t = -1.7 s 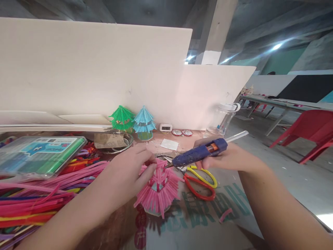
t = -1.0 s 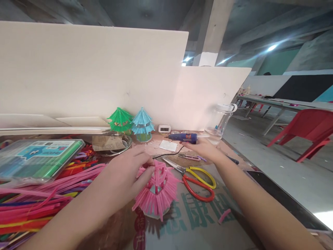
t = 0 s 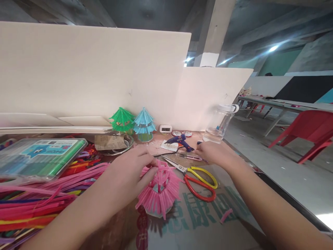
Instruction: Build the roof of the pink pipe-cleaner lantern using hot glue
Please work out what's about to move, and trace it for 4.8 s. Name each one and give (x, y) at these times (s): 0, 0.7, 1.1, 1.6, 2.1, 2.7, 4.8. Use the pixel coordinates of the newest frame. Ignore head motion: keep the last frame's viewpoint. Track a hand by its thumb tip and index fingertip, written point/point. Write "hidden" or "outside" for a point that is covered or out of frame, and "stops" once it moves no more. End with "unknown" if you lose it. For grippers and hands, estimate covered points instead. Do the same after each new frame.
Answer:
left hand: (155, 166)/(157, 171) (154, 166)/(165, 169) (155, 165)/(164, 169) (154, 167)/(165, 168) (152, 170)/(169, 174) (153, 166)/(165, 174) (157, 197)/(159, 180)
right hand: (194, 151)/(200, 159) (170, 173)/(165, 174) (167, 174)/(164, 177) (167, 173)/(164, 177) (166, 175)/(163, 178) (166, 175)/(162, 177) (176, 169)/(165, 176)

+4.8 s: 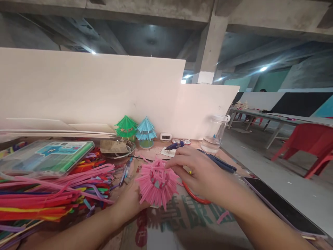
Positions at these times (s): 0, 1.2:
pink pipe-cleaner lantern: (158, 183) (165, 193)
left hand: (156, 197)/(159, 182) (151, 193)/(155, 178)
right hand: (174, 165)/(164, 171) (168, 182)/(163, 179)

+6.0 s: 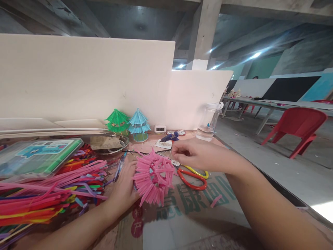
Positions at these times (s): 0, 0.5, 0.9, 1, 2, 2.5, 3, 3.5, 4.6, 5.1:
short pink pipe-cleaner piece: (216, 201) (216, 201) (216, 201) (216, 201) (216, 201) (216, 201) (216, 201) (216, 201) (211, 194) (173, 146)
right hand: (177, 156)/(180, 163) (175, 146)/(170, 149) (172, 144)/(167, 148) (171, 148)/(156, 149) unknown

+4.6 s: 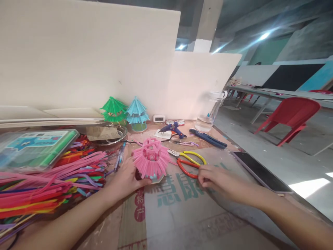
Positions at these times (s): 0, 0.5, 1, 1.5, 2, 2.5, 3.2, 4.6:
short pink pipe-cleaner piece: (208, 182) (176, 139) (151, 128) (151, 136) (151, 140) stops
left hand: (150, 178)/(149, 166) (125, 173)/(135, 160) (150, 131)/(149, 137) (145, 137)/(144, 142) (144, 142)/(144, 146) (140, 143)/(143, 147) (147, 142)/(145, 153) (149, 142)/(140, 155)
right hand: (202, 180)/(205, 188) (176, 136)/(170, 140) (156, 132)/(145, 130) (161, 137)/(160, 143) (163, 145)/(162, 149) (163, 147)/(162, 151) (166, 145)/(166, 150) (164, 149)/(166, 157)

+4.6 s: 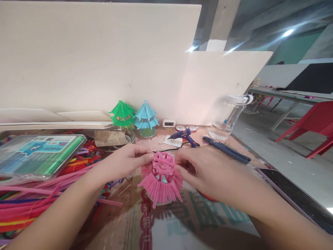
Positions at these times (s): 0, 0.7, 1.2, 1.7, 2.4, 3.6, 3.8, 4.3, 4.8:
pink pipe-cleaner lantern: (163, 178) (164, 187) (165, 191) (163, 191) (163, 188) (164, 183) stops
short pink pipe-cleaner piece: (163, 155) (167, 162) (168, 164) (167, 163) (165, 162) (166, 159) stops
left hand: (160, 156)/(149, 168) (163, 167)/(160, 176) (162, 173)/(158, 182) (161, 172)/(158, 181) (159, 169)/(159, 178) (161, 161)/(153, 172) (161, 160)/(153, 172) (160, 163)/(160, 171) (162, 158)/(149, 174)
right hand: (178, 165)/(180, 174) (182, 174)/(189, 185) (184, 184)/(186, 188) (184, 184)/(180, 189) (182, 178)/(186, 187) (184, 168)/(190, 179) (185, 169)/(189, 179) (184, 170)/(188, 179) (186, 171)/(185, 179)

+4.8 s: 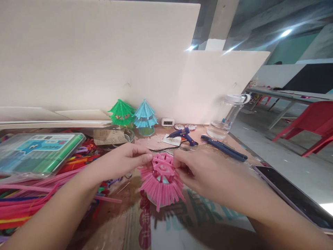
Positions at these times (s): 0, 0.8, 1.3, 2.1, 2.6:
left hand: (161, 156)/(148, 171) (160, 160)/(159, 169) (159, 168)/(158, 175) (156, 164)/(159, 169) (152, 152)/(155, 153)
right hand: (184, 168)/(183, 176) (183, 165)/(185, 175) (183, 172)/(184, 180) (177, 162)/(179, 168) (174, 153)/(175, 159)

